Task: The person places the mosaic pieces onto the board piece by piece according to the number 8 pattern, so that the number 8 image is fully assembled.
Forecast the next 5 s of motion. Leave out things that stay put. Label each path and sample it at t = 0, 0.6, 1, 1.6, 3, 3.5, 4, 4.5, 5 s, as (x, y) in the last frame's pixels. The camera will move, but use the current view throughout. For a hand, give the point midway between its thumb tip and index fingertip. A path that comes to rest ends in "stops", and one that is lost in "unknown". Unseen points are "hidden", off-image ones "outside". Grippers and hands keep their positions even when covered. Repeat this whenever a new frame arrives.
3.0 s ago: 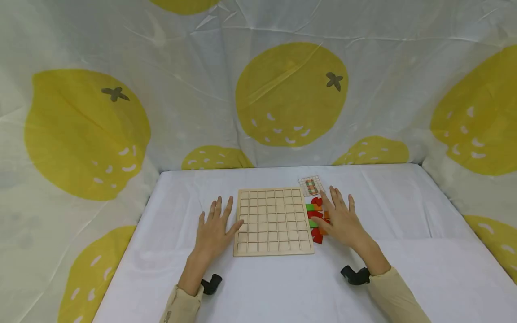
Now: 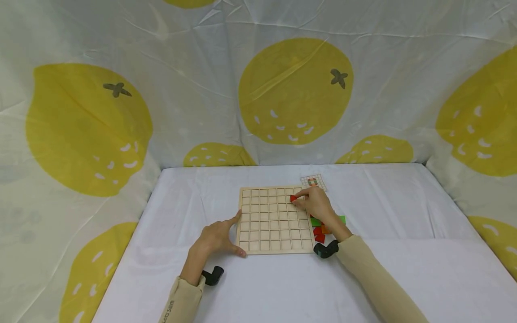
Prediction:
red quarter-circle mosaic piece: (293, 198) (283, 199) stops
orange square mosaic piece: (322, 206) (322, 206) (322, 206) hidden (323, 206) (318, 200) (289, 199) (277, 200) (276, 199)
right hand: (289, 200) (278, 200) (276, 199) (292, 200) (322, 207) (316, 203) (287, 200) (274, 199) (273, 199)

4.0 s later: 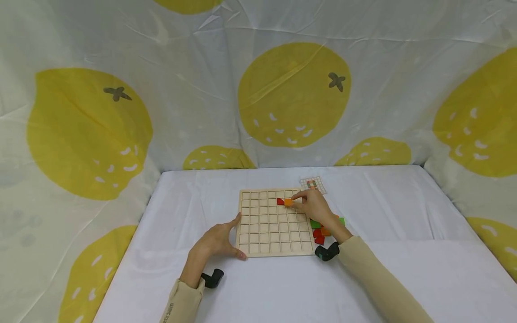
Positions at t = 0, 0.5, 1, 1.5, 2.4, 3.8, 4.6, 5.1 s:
orange square mosaic piece: (288, 202) (276, 202) stops
right hand: (286, 203) (273, 202) (272, 202) (269, 202) (267, 202) (312, 200) stops

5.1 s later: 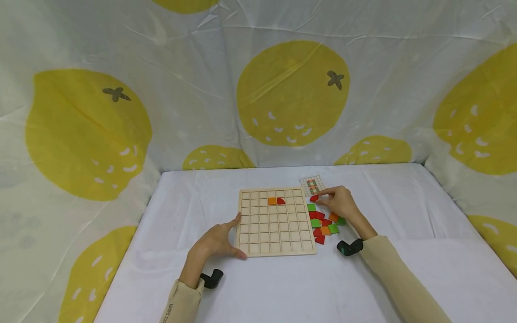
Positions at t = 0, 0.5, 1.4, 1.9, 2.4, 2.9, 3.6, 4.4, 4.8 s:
red quarter-circle mosaic piece: (314, 198) (291, 198) (266, 202) stops
right hand: (311, 199) (287, 199) (262, 203) (261, 202) (261, 202) (260, 202) (259, 202) (303, 197) (309, 208)

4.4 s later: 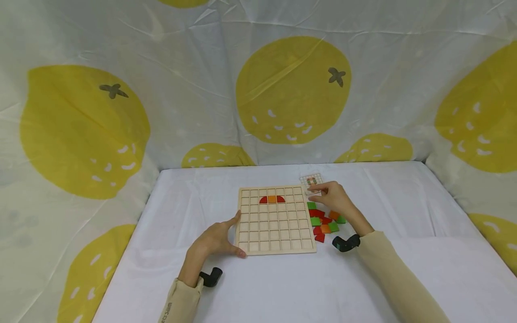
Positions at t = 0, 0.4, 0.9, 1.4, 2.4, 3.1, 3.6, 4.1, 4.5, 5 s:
green square mosaic piece: (312, 205) (312, 205) (312, 205) (311, 205) (311, 200) (286, 205) (283, 207) stops
right hand: (303, 195) (309, 206) (310, 205) (308, 204) (309, 200) (283, 206) (280, 207) (277, 207) (284, 209) (308, 210)

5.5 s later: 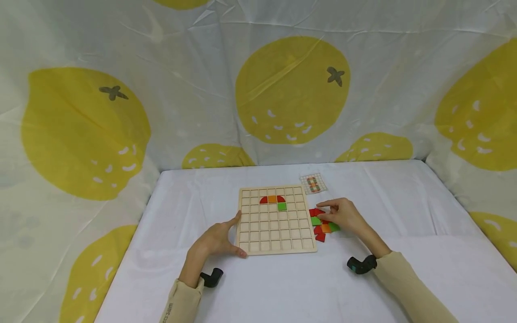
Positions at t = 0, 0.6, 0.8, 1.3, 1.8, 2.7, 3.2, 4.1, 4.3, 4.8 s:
red quarter-circle mosaic piece: (320, 212) (320, 212) (322, 212) (323, 212) (325, 212) (325, 214) (304, 214) (284, 215) stops
right hand: (313, 213) (315, 214) (317, 215) (320, 214) (321, 215) (322, 216) (300, 216) (280, 216) (278, 216) (284, 215)

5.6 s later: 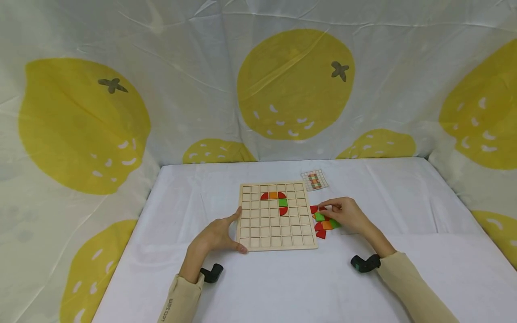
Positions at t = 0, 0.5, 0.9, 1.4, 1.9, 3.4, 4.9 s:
green square mosaic piece: (319, 216) (319, 216) (320, 215) (321, 210) (318, 201) stops
orange square mosaic piece: hidden hidden (316, 216) (316, 216) (318, 216) (304, 209) (274, 212)
right hand: (315, 212) (314, 209) (317, 213) (319, 212) (314, 218) (300, 211) (270, 213)

